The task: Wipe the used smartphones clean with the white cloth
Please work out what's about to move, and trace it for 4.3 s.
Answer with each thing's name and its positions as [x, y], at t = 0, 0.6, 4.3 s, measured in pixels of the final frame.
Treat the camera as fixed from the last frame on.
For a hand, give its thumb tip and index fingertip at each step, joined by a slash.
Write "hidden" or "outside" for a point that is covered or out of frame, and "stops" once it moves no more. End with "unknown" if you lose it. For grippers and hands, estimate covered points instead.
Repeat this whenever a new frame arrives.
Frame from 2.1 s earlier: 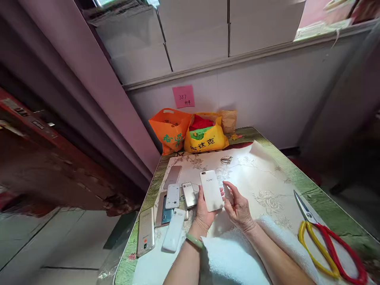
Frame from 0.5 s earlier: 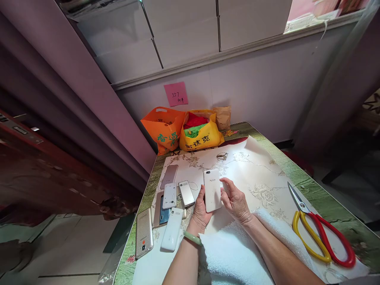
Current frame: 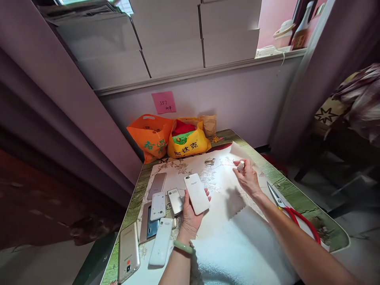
white cloth: [243, 249] [243, 249] [222, 218]
small clear spray bottle: [240, 167] [241, 179] [241, 179]
right hand: [234, 169]/[237, 164] [244, 178]/[254, 164] [199, 204]/[191, 199]

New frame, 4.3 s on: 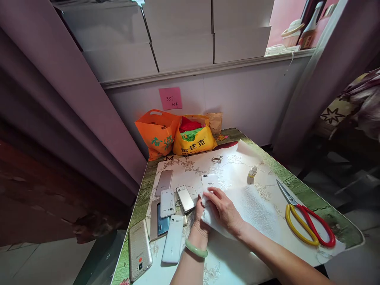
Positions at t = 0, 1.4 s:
right hand: [213, 200]/[204, 194] [223, 203]/[222, 189]

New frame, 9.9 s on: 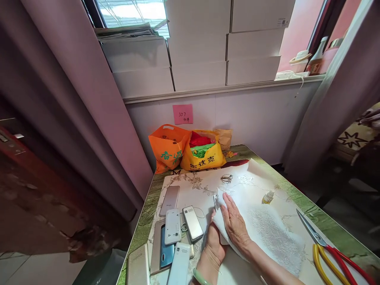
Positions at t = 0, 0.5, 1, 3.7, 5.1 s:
white cloth: [261, 230] [279, 260] [252, 255] [260, 263] [277, 280]
right hand: [222, 208]/[221, 195] [233, 244]/[225, 235] [233, 210]/[230, 205] [226, 223]/[219, 214] [232, 244]/[225, 236]

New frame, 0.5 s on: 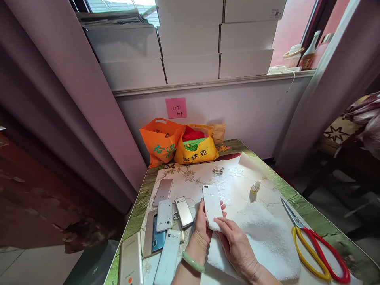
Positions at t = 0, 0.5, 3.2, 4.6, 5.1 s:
white cloth: [258, 241] [235, 239] [242, 245] [256, 259] [248, 253]
right hand: [219, 230]/[212, 222] [220, 199]/[218, 195] [214, 211]/[208, 203] [218, 230]/[212, 223] [227, 212]/[220, 205]

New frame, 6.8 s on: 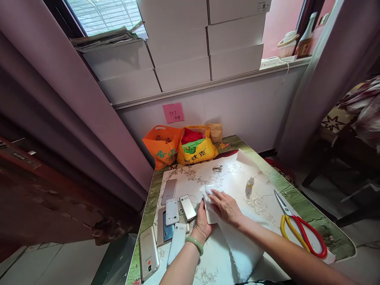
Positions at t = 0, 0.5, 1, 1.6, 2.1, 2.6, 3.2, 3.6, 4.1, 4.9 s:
white smartphone with black screen: [210, 205] [211, 201] [212, 205] [211, 205] [211, 207] [210, 194] [212, 199] [213, 193] [212, 199] [211, 196]
white cloth: [240, 237] [249, 247] [245, 243] [240, 237] [239, 237] [246, 241] [239, 232] [244, 238] [240, 231] [242, 234]
left hand: [207, 199]/[213, 197] [205, 199]/[216, 197] [206, 198]/[215, 196] [206, 199]/[214, 196] [205, 200]/[213, 199] [204, 192]/[214, 190] stops
right hand: [213, 204]/[209, 198] [221, 226]/[215, 222] [221, 209]/[216, 203] [217, 198]/[214, 193] [211, 200]/[207, 195] [220, 213]/[214, 204] [211, 193]/[207, 186] [218, 209]/[213, 201] [218, 193]/[215, 188] [219, 205]/[214, 198]

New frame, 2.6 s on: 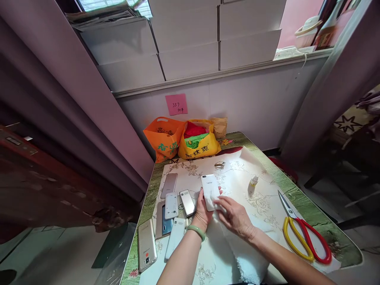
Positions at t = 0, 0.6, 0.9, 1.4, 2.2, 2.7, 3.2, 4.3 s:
white cloth: [246, 241] [238, 231] [243, 238] [240, 230] [242, 233] [237, 224] [240, 233] [244, 232]
right hand: [220, 211]/[214, 201] [212, 189]/[208, 183] [218, 206]/[213, 198] [219, 190]/[216, 184] [219, 202]/[214, 195] [215, 185]/[212, 180] [214, 200]/[209, 193] [233, 182]/[234, 179]

